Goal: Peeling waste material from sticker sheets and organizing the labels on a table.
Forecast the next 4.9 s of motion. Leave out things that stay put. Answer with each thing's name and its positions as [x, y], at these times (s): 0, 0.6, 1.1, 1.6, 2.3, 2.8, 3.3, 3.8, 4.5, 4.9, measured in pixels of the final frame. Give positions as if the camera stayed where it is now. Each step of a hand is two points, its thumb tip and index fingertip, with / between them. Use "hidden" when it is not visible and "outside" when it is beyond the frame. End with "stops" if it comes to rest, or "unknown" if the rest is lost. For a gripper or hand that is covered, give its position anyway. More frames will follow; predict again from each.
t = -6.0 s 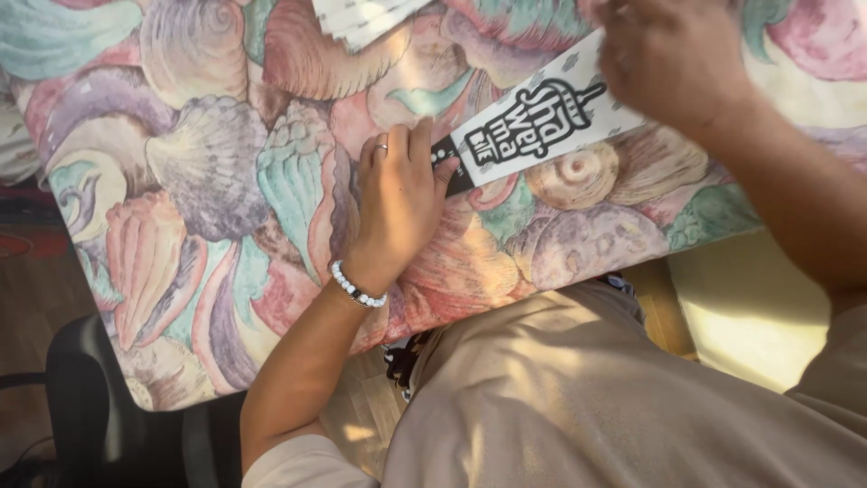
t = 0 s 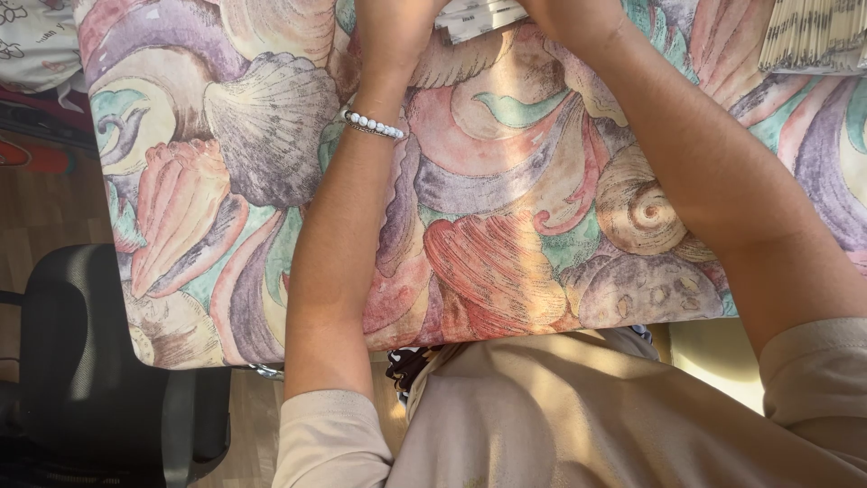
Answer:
black-and-white printed shawarma wrapper: hidden outside outside [518, 10] [601, 92] [587, 54] [580, 70] [563, 53] [552, 54] [559, 59]

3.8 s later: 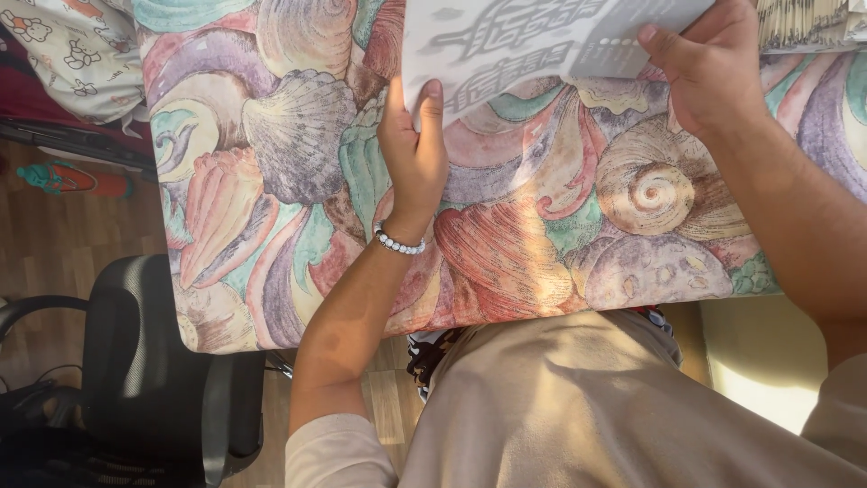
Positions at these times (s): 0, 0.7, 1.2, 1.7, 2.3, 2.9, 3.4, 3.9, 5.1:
black-and-white printed shawarma wrapper: [535, 34] [529, 38] [535, 40] [518, 41] [588, 162] [559, 174] [543, 165] stops
left hand: [434, 84]/[439, 86] [431, 87]/[437, 73] [438, 89]/[450, 77] [432, 89]/[442, 72] [457, 176]/[452, 152] [464, 103]/[473, 96] [471, 99]/[465, 70] [472, 94]/[471, 66] [455, 88]/[460, 87]
right hand: [635, 30]/outside [624, 42]/[634, 14] [624, 43]/[636, 12] [644, 15]/outside [579, 56]/[577, 60] [536, 97]/[535, 93] [527, 91]/[532, 82] stops

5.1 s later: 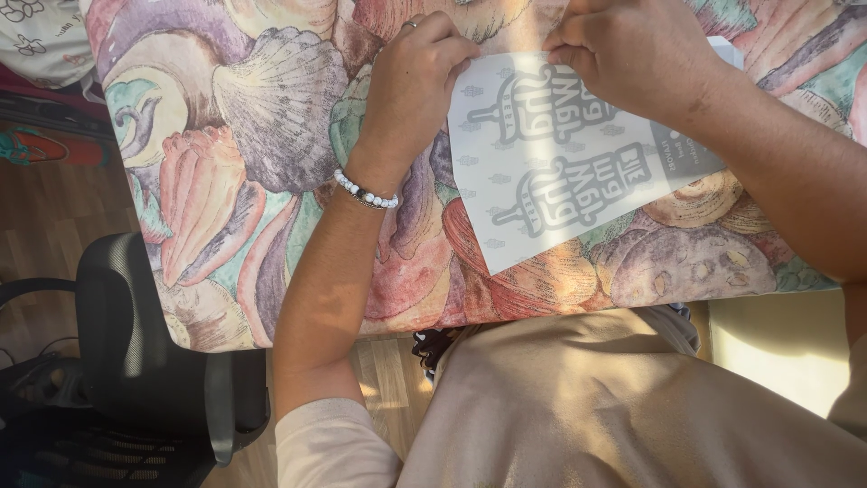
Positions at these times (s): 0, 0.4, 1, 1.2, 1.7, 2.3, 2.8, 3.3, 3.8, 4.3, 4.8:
left hand: [470, 55]/[475, 53] [461, 61]/[480, 58] [470, 76]/[484, 64] [472, 75]/[483, 67] [458, 63]/[443, 75] [484, 108]/[509, 62] [485, 100]/[522, 55] [499, 97]/[547, 56] [522, 96]/[544, 60] [522, 98]/[579, 53] [540, 104]/[573, 55]
right hand: [553, 50]/[557, 43] [557, 54]/[548, 52] [588, 71]/[524, 61] [589, 67]/[526, 65] [570, 49]/[496, 63] [648, 39]/[588, 56] [689, 52]/[616, 44] [687, 52]/[598, 52] [691, 54]/[628, 57] [732, 61]/[699, 54] [775, 47]/[780, 66]

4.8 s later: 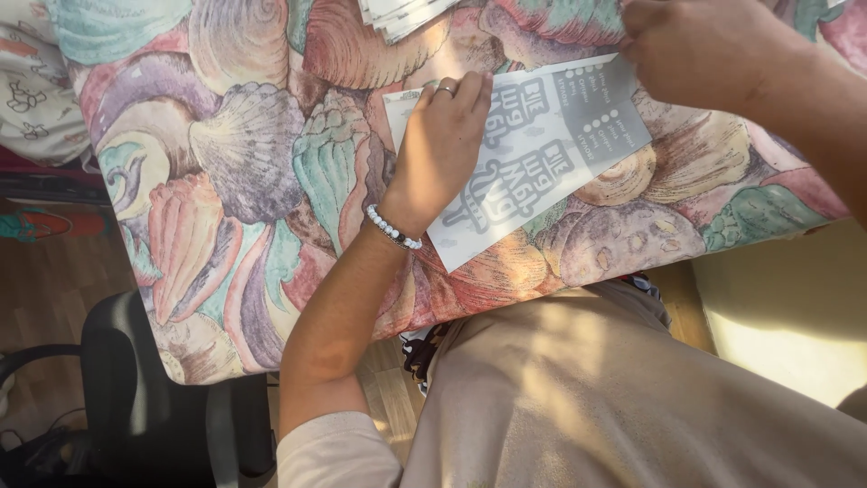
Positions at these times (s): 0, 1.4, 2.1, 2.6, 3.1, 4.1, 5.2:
black-and-white printed shawarma wrapper: [515, 145] [512, 151] [512, 41] [562, 111] [521, 108] [555, 119] [547, 126]
left hand: [466, 117]/[485, 73] [526, 116]/[505, 70] [444, 94]/[447, 70] [430, 127]/[415, 77] [409, 115]/[414, 112] [442, 188]/[447, 180] [428, 192]/[441, 198]
right hand: [654, 45]/[662, 60] [624, 68]/[619, 74] [570, 41]/[564, 24] unknown

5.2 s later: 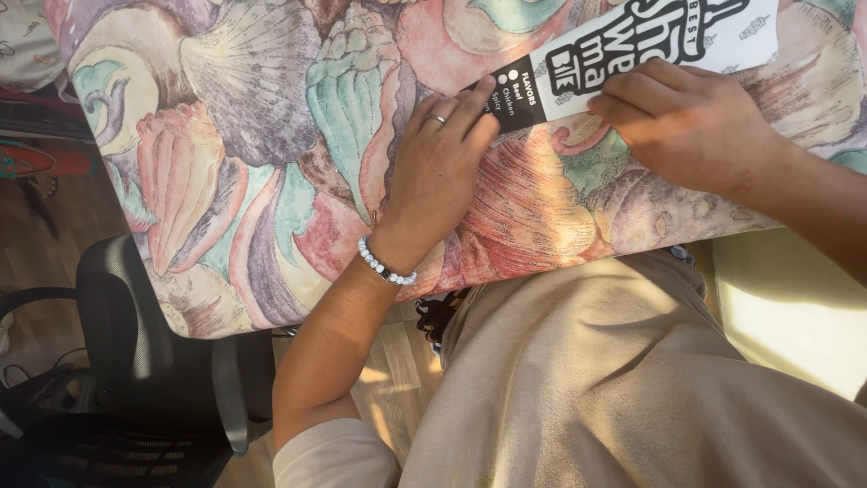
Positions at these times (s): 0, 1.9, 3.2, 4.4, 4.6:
left hand: [469, 135]/[483, 143] [467, 140]/[538, 110] [500, 122]/[530, 108] [495, 123]/[519, 91] [498, 118]/[521, 86]

